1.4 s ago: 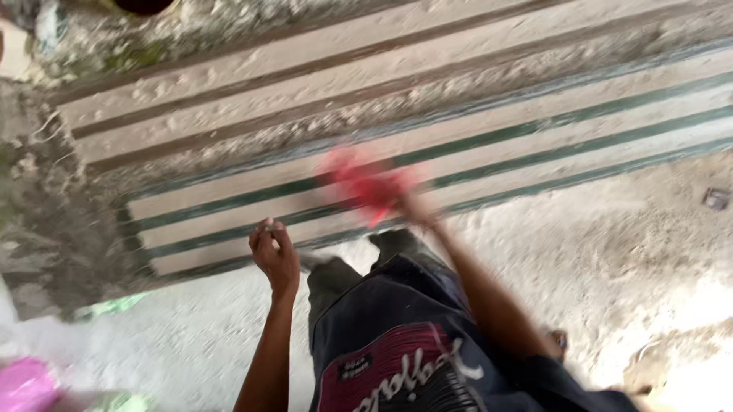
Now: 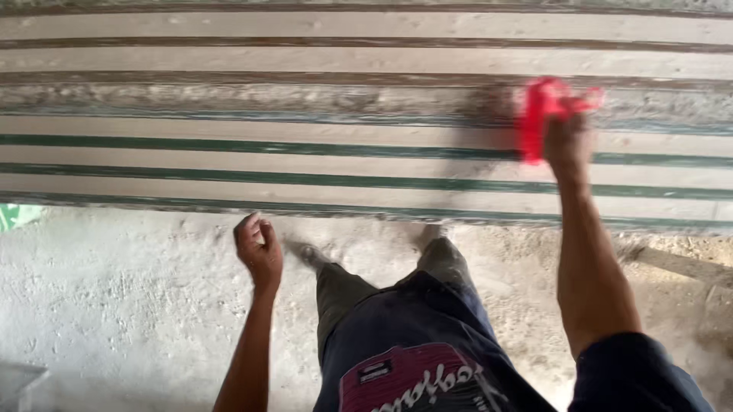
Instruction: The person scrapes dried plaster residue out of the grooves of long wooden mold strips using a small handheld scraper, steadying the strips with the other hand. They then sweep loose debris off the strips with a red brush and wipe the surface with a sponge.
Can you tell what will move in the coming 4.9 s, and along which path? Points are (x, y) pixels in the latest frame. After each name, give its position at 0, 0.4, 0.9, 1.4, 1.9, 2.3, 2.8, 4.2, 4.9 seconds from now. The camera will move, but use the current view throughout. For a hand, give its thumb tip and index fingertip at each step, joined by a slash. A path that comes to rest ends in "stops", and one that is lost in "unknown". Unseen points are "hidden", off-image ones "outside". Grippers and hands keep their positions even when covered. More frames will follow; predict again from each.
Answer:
red hand brush: (546, 114) (507, 166) (578, 165) (631, 186) (727, 195) outside (663, 149) (161, 36) (14, 24)
left hand: (271, 223)/(263, 215) (388, 211)/(380, 201) (403, 197)/(394, 182) (421, 198)/(410, 184) (422, 211)/(411, 198) (415, 216)/(405, 203) (385, 199)/(386, 209) (37, 226)/(49, 222) outside
right hand: (524, 120)/(525, 110) (514, 169)/(511, 161) (581, 172)/(575, 165) (651, 180)/(645, 173) outside outside (669, 176)/(672, 171) (166, 26)/(167, 19) (18, 23)/(30, 17)

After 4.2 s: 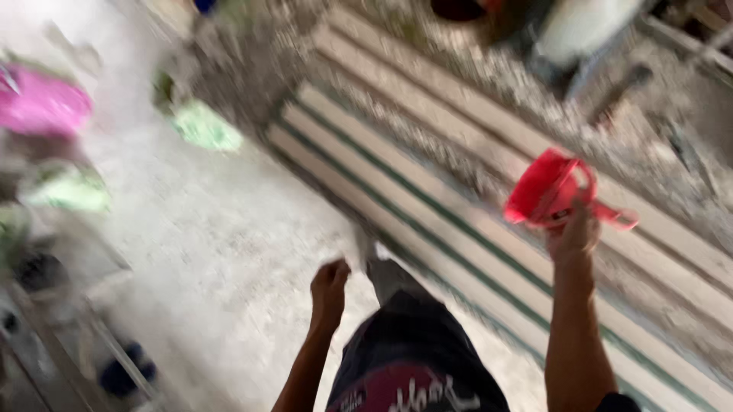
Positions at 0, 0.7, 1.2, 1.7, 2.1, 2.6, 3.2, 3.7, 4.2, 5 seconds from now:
red hand brush: (552, 192) (438, 106) (331, 65) (368, 33) (335, 44) outside (257, 9) (274, 30) (312, 41) (292, 60)
left hand: (343, 266)/(343, 260) (277, 121)/(278, 116) (275, 59)/(275, 53) (265, 67)/(266, 61) (253, 68)/(254, 63) (249, 61)/(250, 56) (218, 66)/(216, 62) (195, 81)/(196, 76) (191, 48)/(186, 40) (171, 78)/(174, 75)
right hand: (572, 196)/(570, 187) (448, 112)/(456, 110) (328, 84)/(335, 62) (365, 31)/(378, 30) (340, 48)/(345, 51) (330, 29)/(325, 12) (263, 0)/outside (267, 38)/(274, 17) (306, 56)/(316, 30) (282, 80)/(297, 65)

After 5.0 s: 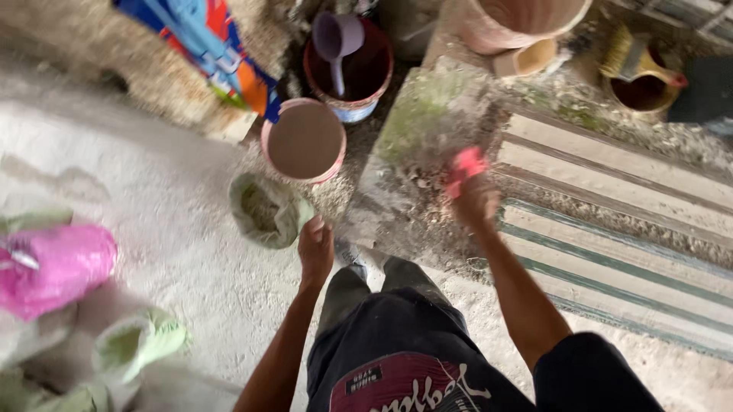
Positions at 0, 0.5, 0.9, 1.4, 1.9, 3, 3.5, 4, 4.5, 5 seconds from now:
red hand brush: (465, 169) (403, 165) (444, 179) (427, 229) (421, 220) (499, 196) (348, 164) (407, 186) (415, 207) (471, 143)
left hand: (328, 224)/(318, 215) (341, 236)/(331, 228) (351, 228)/(340, 220) (365, 215)/(358, 204) (358, 228)/(354, 213) (274, 216)/(263, 210) (291, 212)/(282, 204) (267, 246)/(273, 254) (290, 238)/(280, 232) (292, 239)/(285, 231)
right hand: (461, 192)/(473, 173) (407, 171)/(400, 164) (441, 184)/(440, 169) (421, 244)/(436, 222) (436, 239)/(430, 227) (482, 212)/(497, 199) (356, 179)/(352, 174) (420, 198)/(407, 190) (450, 205)/(439, 199) (458, 164)/(466, 156)

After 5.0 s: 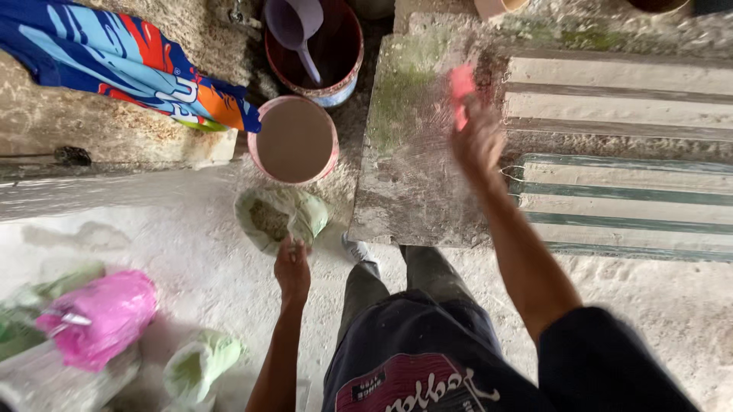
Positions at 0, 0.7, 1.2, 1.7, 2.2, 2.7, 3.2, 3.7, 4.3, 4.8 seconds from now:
red hand brush: (462, 94) (323, 188) (342, 219) (319, 218) (436, 132) (415, 231) (413, 223) (576, 267) (542, 248) (444, 243)
left hand: (301, 244)/(292, 237) (303, 251)/(275, 246) (303, 235)/(278, 223) (278, 248)/(258, 234) (268, 261)/(247, 249) (317, 240)/(294, 220) (328, 247)/(305, 226) (358, 287)/(328, 267) (378, 273)/(354, 249) (341, 270)/(320, 250)
right hand: (453, 122)/(459, 111) (354, 194)/(350, 179) (364, 236)/(363, 230) (331, 230)/(331, 223) (418, 142)/(424, 169) (427, 229)/(425, 235) (420, 245)/(417, 246) (577, 273)/(583, 266) (530, 267)/(535, 261) (430, 265)/(435, 252)

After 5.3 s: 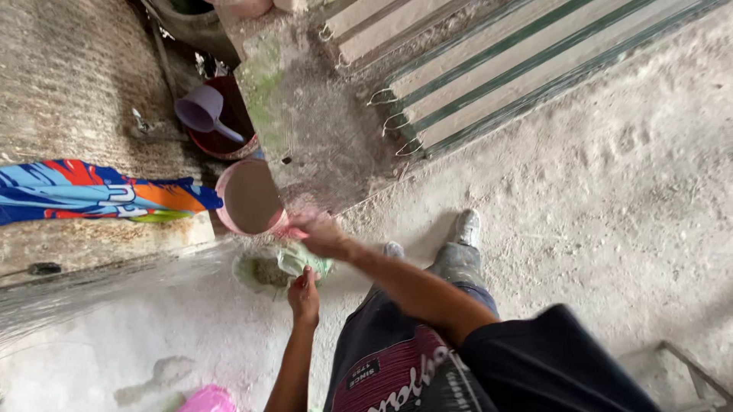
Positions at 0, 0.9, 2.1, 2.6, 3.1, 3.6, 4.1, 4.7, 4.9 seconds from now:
red hand brush: (293, 227) (436, 220) outside outside outside outside outside outside outside
left hand: (309, 267)/(315, 273) (341, 261)/(327, 249) (541, 108)/(541, 120) (567, 72)/(573, 89) (577, 69)/(575, 86) (587, 47)/(581, 63) (577, 62)/(564, 75) (531, 45)/(530, 61) (520, 20)/(497, 31)
right hand: (294, 224)/(285, 220) (449, 220)/(444, 219) outside outside outside outside outside outside outside

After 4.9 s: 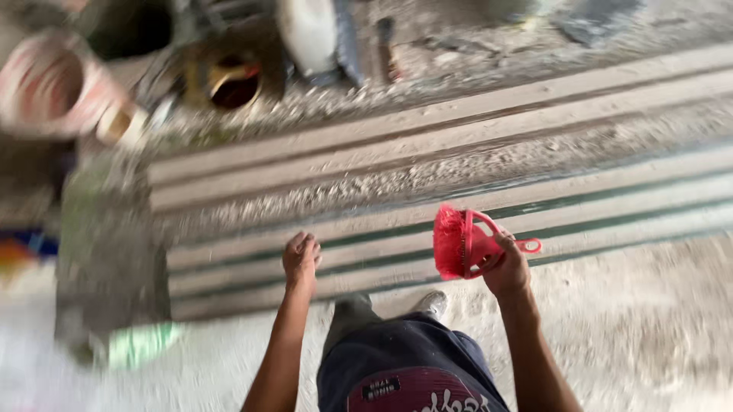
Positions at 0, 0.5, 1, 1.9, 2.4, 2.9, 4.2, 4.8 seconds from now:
red hand brush: (467, 243) (361, 192) (230, 175) (504, 121) (488, 122) (551, 94) outside outside
left hand: (312, 233)/(306, 227) (295, 220)/(289, 217) (233, 299)/(227, 297) (257, 265)/(246, 259) (431, 225)/(417, 211) (506, 209)/(486, 195) (693, 173)/(664, 164) outside/(711, 150)
right hand: (500, 240)/(491, 231) (372, 192)/(373, 171) (234, 158)/(230, 165) (517, 103)/(518, 101) (497, 118)/(497, 116) (568, 78)/(569, 77) outside outside

